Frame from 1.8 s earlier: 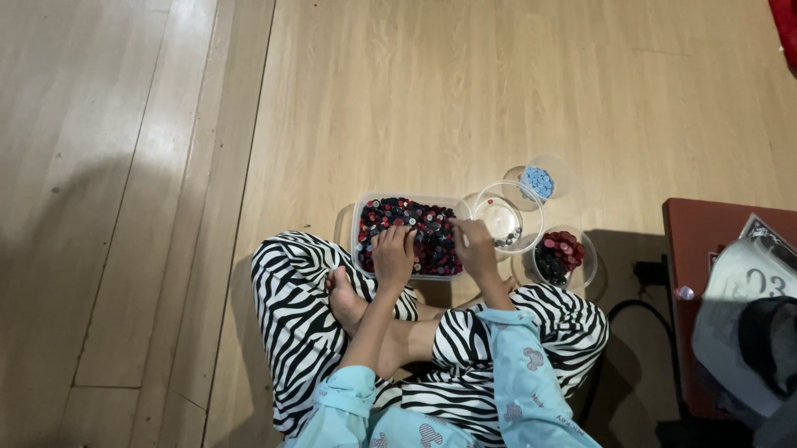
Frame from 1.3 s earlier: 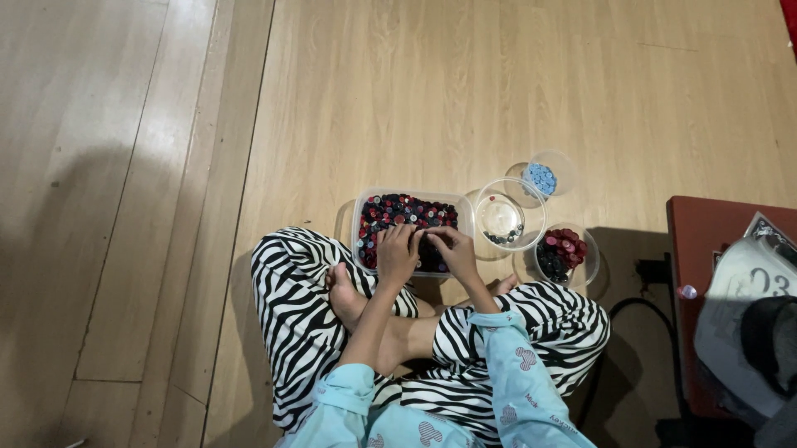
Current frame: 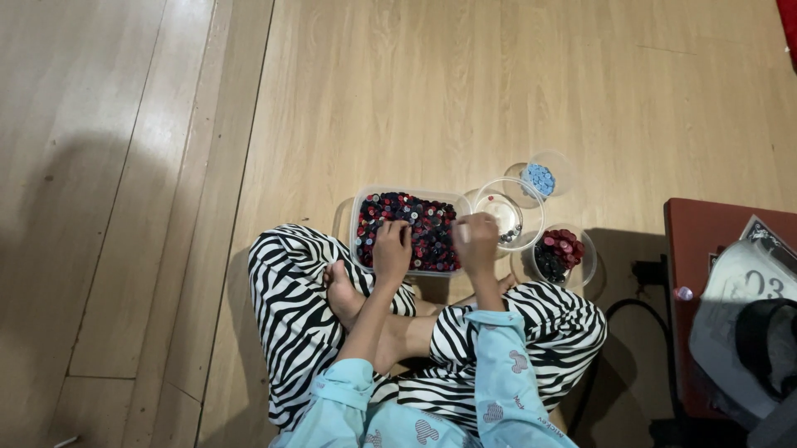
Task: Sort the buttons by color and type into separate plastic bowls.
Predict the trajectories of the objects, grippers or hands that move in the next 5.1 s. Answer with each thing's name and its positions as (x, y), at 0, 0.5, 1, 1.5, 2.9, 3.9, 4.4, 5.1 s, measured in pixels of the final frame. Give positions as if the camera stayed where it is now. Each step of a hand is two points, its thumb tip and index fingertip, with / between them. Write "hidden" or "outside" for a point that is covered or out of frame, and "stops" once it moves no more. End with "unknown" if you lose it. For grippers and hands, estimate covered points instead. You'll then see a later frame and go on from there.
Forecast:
left hand: (407, 228)/(406, 226) (425, 229)/(423, 226) (421, 228)/(421, 220) (413, 227)/(416, 220) (421, 230)/(419, 230) (412, 230)/(413, 224) (401, 220)/(401, 215) (401, 223)/(403, 215)
right hand: (454, 225)/(456, 222) (427, 231)/(427, 225) (436, 226)/(434, 226) (456, 223)/(455, 219) (424, 237)/(422, 227) (474, 219)/(476, 216) (454, 232)/(454, 228) (436, 238)/(439, 236)

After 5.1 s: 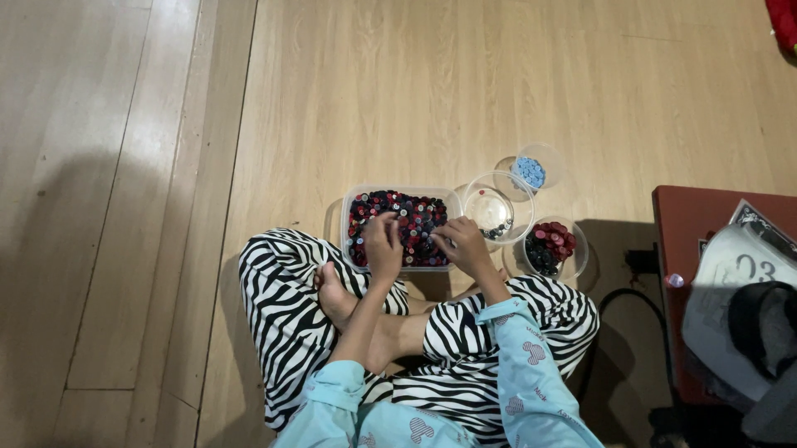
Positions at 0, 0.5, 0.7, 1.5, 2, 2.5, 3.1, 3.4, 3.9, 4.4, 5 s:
left hand: (395, 222)/(397, 214) (402, 233)/(405, 229) (408, 231)/(407, 231) (401, 229)/(394, 219) (404, 229)/(397, 220) (401, 230)/(401, 226) (396, 224)/(395, 210) (393, 223)/(397, 211) (400, 228)/(410, 223) stops
right hand: (431, 235)/(434, 234) (416, 234)/(407, 224) (414, 234)/(415, 231) (559, 234)/(566, 235) (530, 222)/(538, 212) (434, 241)/(429, 231) (429, 231)/(430, 229) (438, 226)/(435, 222) (427, 235)/(427, 228) (429, 223)/(434, 226) (488, 205)/(486, 196)

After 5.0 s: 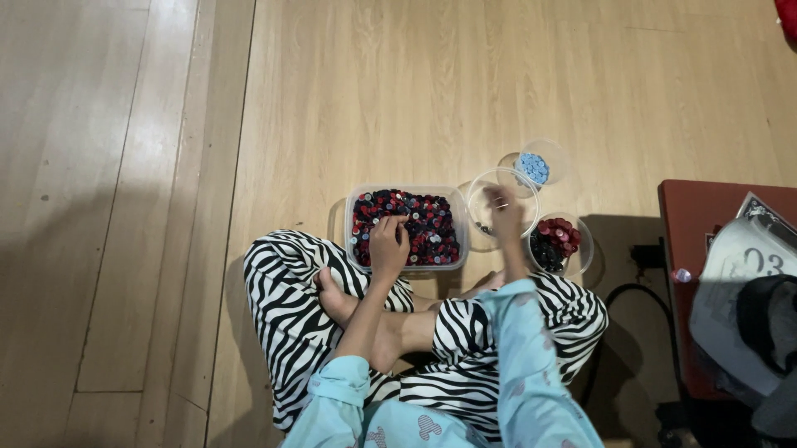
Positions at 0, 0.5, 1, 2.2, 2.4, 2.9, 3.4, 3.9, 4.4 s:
small clear plastic cup of light blue buttons: (538, 164) (538, 161) (468, 142) (400, 166) stops
left hand: (399, 226)/(407, 221) (399, 226)/(407, 222) (399, 227)/(408, 223) (412, 229)/(409, 228) (402, 227)/(405, 226) (397, 231)/(402, 227) (401, 229)/(403, 225) (402, 229)/(405, 227) (422, 238)/(418, 228)
right hand: (488, 200)/(486, 191) (508, 167)/(509, 166) (458, 170)/(455, 161) (423, 231)/(419, 223) (424, 230)/(417, 220) (416, 225)/(418, 224) (429, 218)/(433, 202) (500, 194)/(503, 190) (479, 201)/(478, 190)

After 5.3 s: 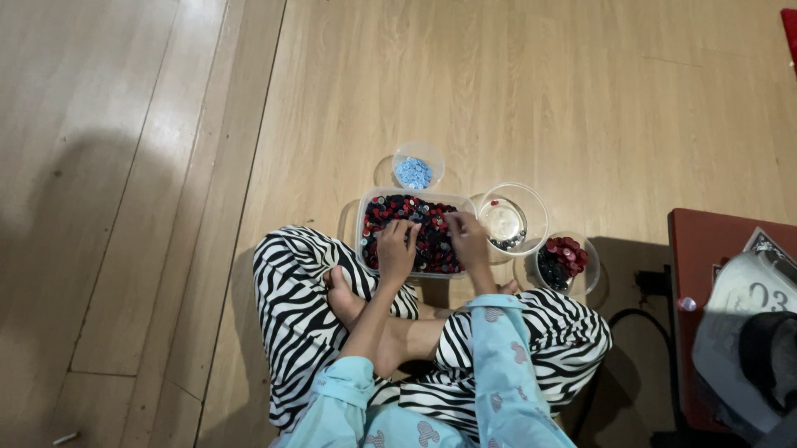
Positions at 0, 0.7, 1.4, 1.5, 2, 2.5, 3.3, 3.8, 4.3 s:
left hand: (420, 224)/(415, 230) (420, 223)/(423, 233) (420, 223)/(429, 227) (423, 228)/(430, 221) (430, 239)/(435, 212) (425, 239)/(438, 227) (412, 235)/(418, 235) (411, 236)/(411, 229) (414, 231)/(417, 227)
right hand: (443, 218)/(445, 217) (501, 204)/(505, 197) (425, 229)/(425, 225) (427, 227)/(427, 223) (465, 210)/(467, 210) (506, 232)/(507, 237) (461, 218)/(463, 218) (498, 238)/(498, 239) (438, 226)/(440, 219)

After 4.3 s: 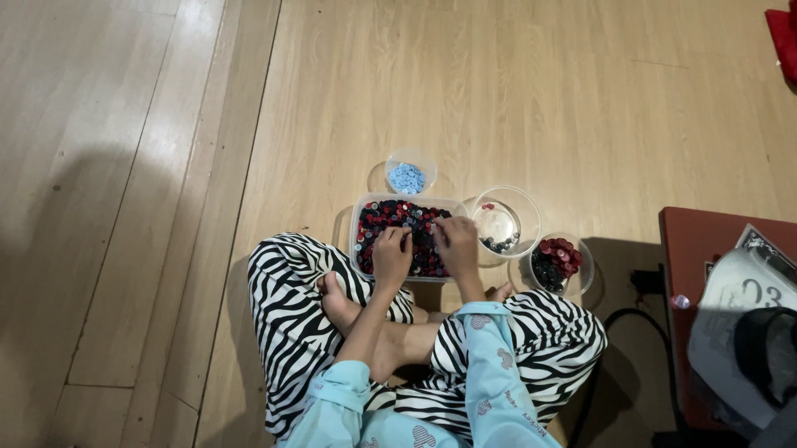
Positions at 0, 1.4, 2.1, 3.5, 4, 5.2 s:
right hand: (432, 229)/(433, 222) (449, 216)/(445, 217) (485, 230)/(489, 237) (495, 224)/(499, 226) (492, 239)/(494, 236) (503, 224)/(506, 218)

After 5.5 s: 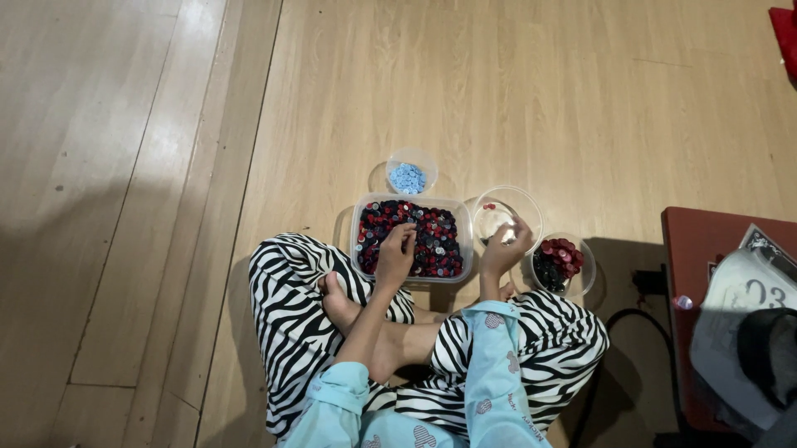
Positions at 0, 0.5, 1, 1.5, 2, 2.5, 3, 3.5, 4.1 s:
left hand: (412, 234)/(414, 227) (411, 235)/(414, 221) (401, 236)/(398, 232) (407, 235)/(402, 233) (410, 229)/(412, 228) (417, 233)/(419, 229) stops
right hand: (504, 225)/(512, 216) (422, 241)/(419, 231) (440, 223)/(444, 228) (497, 226)/(498, 240) (419, 240)/(423, 226) (420, 245)/(423, 236) (429, 241)/(429, 237) (442, 233)/(434, 231) (503, 238)/(509, 239)

